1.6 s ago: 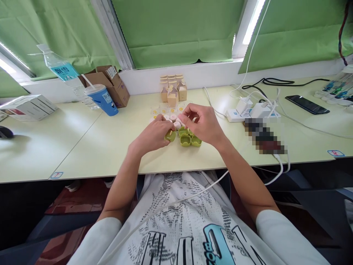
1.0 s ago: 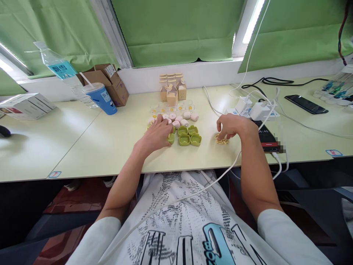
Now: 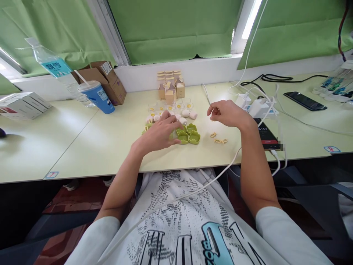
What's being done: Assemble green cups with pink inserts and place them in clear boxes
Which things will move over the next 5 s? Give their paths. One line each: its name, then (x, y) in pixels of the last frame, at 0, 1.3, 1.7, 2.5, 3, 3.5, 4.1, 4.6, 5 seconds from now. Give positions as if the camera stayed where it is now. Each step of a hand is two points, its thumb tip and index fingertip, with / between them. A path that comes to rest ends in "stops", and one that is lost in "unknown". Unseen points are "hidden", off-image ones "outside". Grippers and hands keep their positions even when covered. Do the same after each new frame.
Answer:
green plastic cup: (183, 138) (175, 119) (175, 116) (173, 116) (173, 116) (172, 117) (172, 118) (173, 111) (173, 114)
small yellow loop: (210, 116) (188, 116) (178, 115) hidden hidden hidden hidden hidden hidden
left hand: (180, 142)/(181, 132) (177, 126)/(178, 112) (176, 123)/(177, 106) (175, 125)/(176, 106) (174, 124)/(177, 105) (173, 126)/(176, 105) (178, 126)/(176, 105) (173, 113)/(169, 102) (170, 112)/(170, 109)
right hand: (213, 118)/(208, 118) (189, 119)/(189, 117) (184, 118)/(177, 118) (179, 116)/(177, 118) (182, 111)/(178, 117) (178, 115)/(178, 118) (177, 115)/(175, 119) (174, 119)/(169, 107) (173, 124)/(173, 115)

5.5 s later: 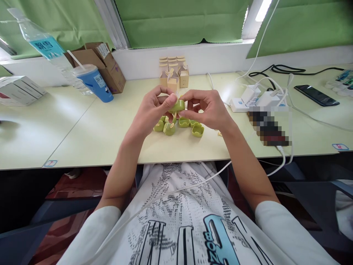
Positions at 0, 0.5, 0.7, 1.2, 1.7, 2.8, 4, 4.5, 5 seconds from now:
green plastic cup: (177, 106) (183, 88) (182, 91) (185, 93) (188, 97) (208, 82) (179, 121) stops
green plastic cup: (184, 122) (184, 122) (184, 122) (184, 122) (184, 122) (184, 122) (162, 98) (165, 99) (164, 91)
small yellow loop: hidden (179, 98) (177, 99) (179, 99) (180, 99) (213, 73) hidden (179, 117) (179, 117)
left hand: (177, 96)/(174, 99) (183, 101)/(175, 100) (180, 101)/(176, 101) (183, 100)/(176, 102) (183, 99)/(177, 107) (182, 120)/(184, 120) (162, 105)/(157, 104) (164, 105)/(163, 98) (166, 100)/(168, 82)
right hand: (177, 115)/(177, 107) (180, 99)/(187, 92) (176, 104)/(186, 94) (177, 109)/(177, 85) (178, 111)/(180, 90) (198, 87)/(207, 66) (184, 124)/(177, 120) (211, 111)/(208, 108) (221, 126)/(219, 126)

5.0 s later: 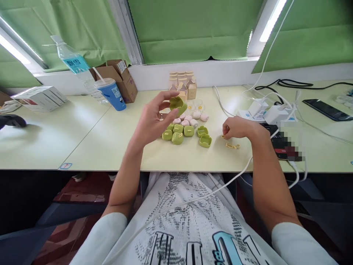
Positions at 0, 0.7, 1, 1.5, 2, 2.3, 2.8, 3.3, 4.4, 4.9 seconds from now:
green plastic cup: (178, 105) (188, 119) (187, 119) (186, 120) (186, 123) (185, 123) (188, 125) (188, 123) (187, 114) (188, 116)
small yellow loop: (223, 136) (195, 122) (187, 121) hidden hidden hidden hidden hidden (188, 122) (189, 124)
left hand: (178, 112)/(180, 97) (186, 127)/(196, 113) (188, 127)/(197, 112) (187, 129)/(196, 105) (190, 133)/(195, 105) (191, 134)/(193, 106) (193, 129)/(196, 111) (190, 117)/(193, 118) (187, 112)/(176, 120) (189, 113)/(179, 119)
right hand: (228, 137)/(226, 136) (197, 122)/(193, 117) (193, 121)/(186, 120) (191, 122)/(185, 126) (190, 123)/(183, 129) (191, 124)/(184, 130) (193, 123)/(186, 131) (189, 123)/(188, 123) (189, 123)/(188, 108) (189, 125)/(189, 109)

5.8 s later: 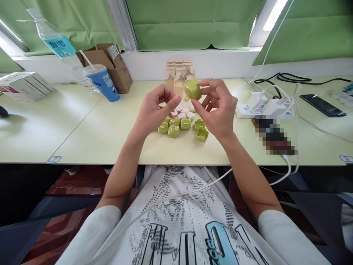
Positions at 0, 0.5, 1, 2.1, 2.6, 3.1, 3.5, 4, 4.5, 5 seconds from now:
green plastic cup: (192, 90) (190, 93) (184, 101) (192, 105) (188, 128) (183, 134) stops
small yellow loop: (187, 98) (183, 98) (177, 102) (183, 104) (188, 125) (184, 130) (186, 127) stops
small yellow loop: hidden hidden hidden hidden hidden hidden (225, 140) (221, 134) (205, 133) (204, 132)
left hand: (185, 97)/(174, 102) (187, 98)/(179, 103) (182, 100)/(180, 108) (185, 96)/(179, 107) (180, 94)/(176, 104) (182, 94)/(177, 105) (183, 95)/(177, 106) (186, 97)/(178, 107) (187, 99)/(179, 108) (188, 102)/(180, 111)
right hand: (186, 102)/(194, 87) (184, 106)/(192, 84) (183, 115)/(186, 92) (183, 117)/(188, 90) (185, 133)/(186, 125) (185, 137)/(186, 131) (203, 123)/(205, 120) (221, 134)/(213, 130) (205, 132)/(206, 132) (208, 133)/(208, 133)

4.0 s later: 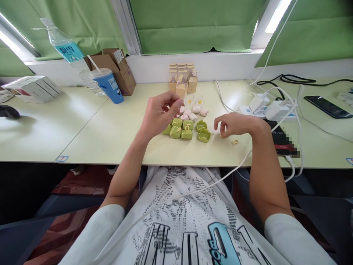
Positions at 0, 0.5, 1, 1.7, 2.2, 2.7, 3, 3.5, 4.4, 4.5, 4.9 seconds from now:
green plastic cup: (204, 135) (204, 135) (203, 137) (191, 109) (186, 112) (185, 113) (185, 111) (186, 114) (185, 107) stops
small yellow loop: (223, 135) (207, 134) (206, 133) (199, 108) (189, 110) (188, 113) hidden hidden hidden hidden (180, 109)
left hand: (189, 100)/(180, 109) (190, 101)/(181, 110) (191, 104)/(183, 112) (195, 123)/(191, 105) (190, 128)/(187, 107) (192, 129)/(190, 108) (194, 129)/(192, 106) (194, 124)/(191, 115) (192, 114)/(192, 105) (192, 115)/(192, 103) (195, 116)/(192, 103)
right hand: (223, 136)/(216, 131) (207, 133)/(208, 133) (210, 134)/(210, 134) (192, 108)/(204, 108) (193, 109)/(190, 112) (192, 111)/(189, 117) (191, 112)/(186, 117) (183, 117)/(185, 122) (183, 108)/(189, 107) (185, 104)/(188, 106) (185, 100)/(185, 109)

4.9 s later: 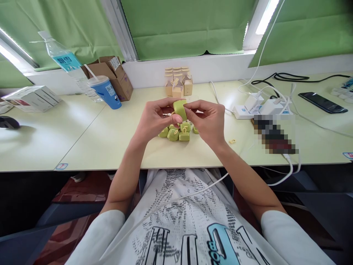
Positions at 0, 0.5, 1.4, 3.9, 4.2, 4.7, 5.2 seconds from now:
green plastic cup: (180, 110) (182, 97) (183, 104) (208, 117) (205, 122) stops
small yellow loop: (173, 113) (174, 101) (175, 104) (208, 113) (205, 118) (205, 122) (205, 122)
left hand: (188, 119)/(186, 106) (183, 107)/(181, 97) (180, 105)/(176, 108) (176, 107)/(178, 106) (176, 107)/(178, 107) (185, 119)/(189, 118) (202, 137)/(204, 142)
right hand: (179, 105)/(180, 112) (181, 105)/(181, 106) (179, 112)/(180, 92) (208, 121)/(210, 117) (210, 124)/(210, 122) (224, 132)/(225, 125) (228, 135)/(224, 134)

